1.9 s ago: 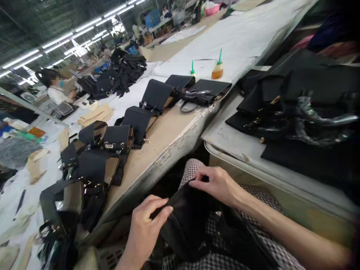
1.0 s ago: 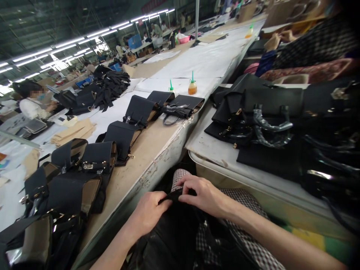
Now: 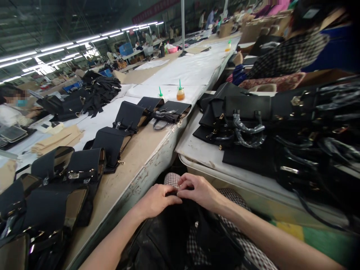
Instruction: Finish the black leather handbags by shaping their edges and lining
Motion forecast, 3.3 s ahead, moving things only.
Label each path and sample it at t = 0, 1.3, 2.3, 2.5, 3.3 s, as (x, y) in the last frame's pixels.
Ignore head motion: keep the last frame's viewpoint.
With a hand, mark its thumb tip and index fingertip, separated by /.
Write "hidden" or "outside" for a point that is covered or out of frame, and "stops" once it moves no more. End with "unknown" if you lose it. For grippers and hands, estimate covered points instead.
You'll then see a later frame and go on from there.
black leather handbag: (172, 234) (208, 237) (208, 240) (208, 241) (216, 247)
left hand: (182, 201)/(183, 197) (190, 206)/(194, 209) (188, 203)/(180, 212) (190, 210)/(187, 207) (198, 214)/(196, 221)
right hand: (180, 191)/(180, 185) (226, 214)/(219, 215) (222, 206)/(222, 218) (222, 207)/(223, 219) (229, 226)/(209, 212)

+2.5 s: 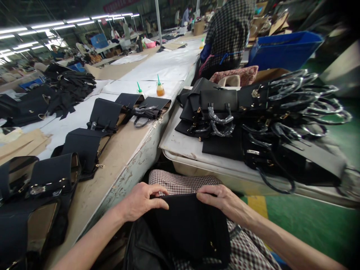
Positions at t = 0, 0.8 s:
black leather handbag: (187, 229) (193, 233)
left hand: (170, 204)/(168, 200) (177, 206)/(176, 213)
right hand: (198, 195)/(200, 205) (203, 211)/(187, 201)

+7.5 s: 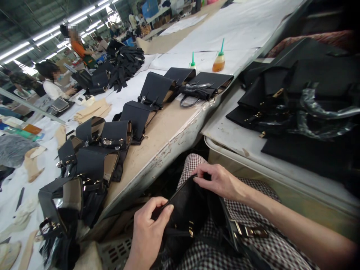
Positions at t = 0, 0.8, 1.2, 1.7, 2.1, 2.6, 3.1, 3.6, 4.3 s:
black leather handbag: (194, 221) (198, 214) (197, 213) (202, 211) (232, 231) (247, 222) (244, 222) (240, 218) (238, 221)
left hand: (170, 206)/(169, 208) (189, 184)/(182, 193) (196, 181)/(191, 183) (203, 187)/(206, 178) (191, 199)/(203, 192) (229, 198)/(227, 199) (228, 195)/(224, 198) (222, 184)/(214, 188) (222, 184)/(215, 180)
right hand: (197, 179)/(202, 183) (199, 178)/(203, 182) (199, 176)/(203, 180) (231, 221)/(230, 186) (299, 238)/(263, 198) (284, 223)/(277, 209) (277, 221)/(273, 225) (268, 204)/(260, 197) (268, 204)/(264, 208)

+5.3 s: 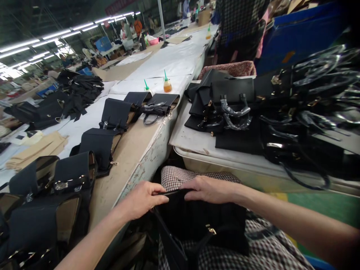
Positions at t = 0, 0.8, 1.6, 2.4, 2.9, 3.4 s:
black leather handbag: (200, 225) (205, 226) (197, 235) (212, 211) (203, 198) (190, 179)
left hand: (167, 199)/(167, 202) (170, 203)/(170, 205) (173, 220)/(159, 240) unknown
right hand: (186, 199)/(184, 201) (176, 198)/(186, 200) (185, 198)/(187, 203) (196, 198)/(191, 194) unknown

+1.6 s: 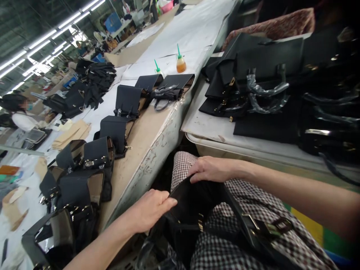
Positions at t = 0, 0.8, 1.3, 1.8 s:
black leather handbag: (200, 214) (219, 196) (208, 183) (193, 165)
right hand: (191, 182)/(193, 186) (202, 183)/(199, 178) unknown

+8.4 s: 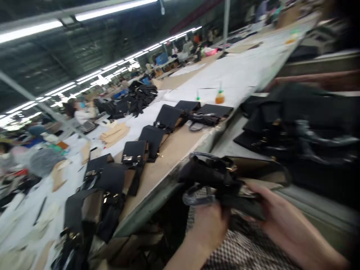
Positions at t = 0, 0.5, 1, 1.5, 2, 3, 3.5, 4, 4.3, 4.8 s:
black leather handbag with tan interior: hidden hidden (247, 197) (246, 220) (246, 221) (269, 233) (268, 247) (248, 235) (242, 233) (214, 221)
black strap bundle: (204, 174) (163, 163) (122, 153) stops

